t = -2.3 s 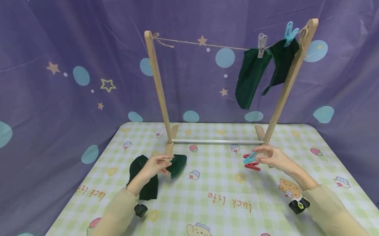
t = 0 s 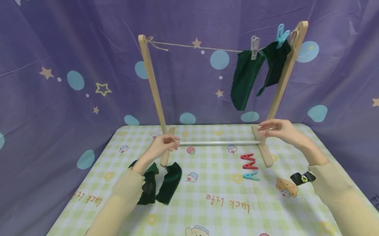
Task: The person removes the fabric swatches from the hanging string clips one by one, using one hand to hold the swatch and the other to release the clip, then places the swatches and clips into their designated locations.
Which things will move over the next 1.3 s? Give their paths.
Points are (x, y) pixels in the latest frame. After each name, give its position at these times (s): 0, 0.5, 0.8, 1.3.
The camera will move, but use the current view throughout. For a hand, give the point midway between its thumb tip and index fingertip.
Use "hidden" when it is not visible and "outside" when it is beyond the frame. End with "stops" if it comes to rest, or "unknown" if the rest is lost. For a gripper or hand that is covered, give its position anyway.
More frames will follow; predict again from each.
left hand: (175, 142) (192, 119) (200, 107) (212, 97)
right hand: (256, 129) (257, 98) (261, 76) (261, 51)

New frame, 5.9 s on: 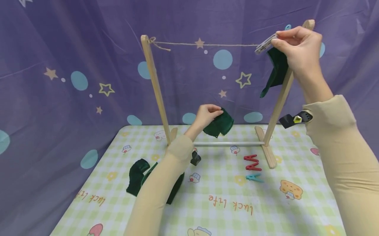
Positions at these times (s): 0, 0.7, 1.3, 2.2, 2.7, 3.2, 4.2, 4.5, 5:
dark green fabric swatch: hidden (209, 130) (201, 138) (198, 153) (198, 168) (196, 175) (192, 183) (192, 184) (191, 186)
grey clothespin: hidden (253, 83) (253, 111) (250, 144) (251, 155) (252, 166) (253, 182) (254, 185) (255, 187)

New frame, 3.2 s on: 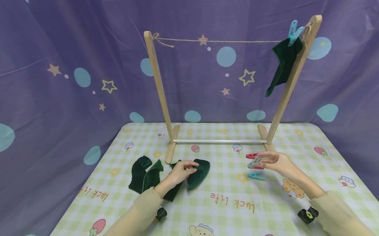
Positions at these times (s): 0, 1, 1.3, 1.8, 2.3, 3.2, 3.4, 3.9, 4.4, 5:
dark green fabric swatch: (199, 173) (195, 179) (194, 181) (193, 185) (195, 188) stops
grey clothespin: (255, 164) (256, 181) (257, 183) (258, 186) stops
left hand: (194, 167) (185, 182) (184, 185) (183, 189) (182, 180) (198, 156) (202, 149) (215, 133) (225, 117) (244, 100)
right hand: (255, 159) (258, 179) (258, 181) (259, 185) (259, 179) (269, 139) (271, 132) (282, 113) (294, 84) (308, 47)

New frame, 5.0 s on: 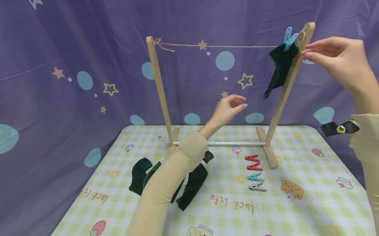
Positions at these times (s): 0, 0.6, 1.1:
left hand: (242, 102) (257, 92) (264, 86)
right hand: (302, 52) (300, 35) (292, 31)

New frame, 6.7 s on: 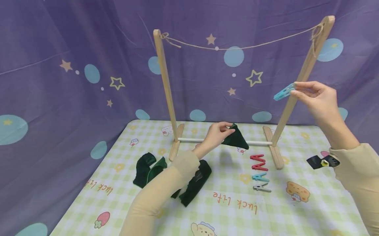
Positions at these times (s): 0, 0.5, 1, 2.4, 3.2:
dark green fabric swatch: (236, 138) (231, 146) (227, 155) (216, 178) (216, 183)
light blue clothespin: (284, 92) (271, 118) (268, 137) (262, 175) (264, 193)
left hand: (230, 128) (225, 136) (222, 146) (210, 177) (208, 185)
right hand: (287, 89) (273, 115) (268, 133) (265, 173) (267, 191)

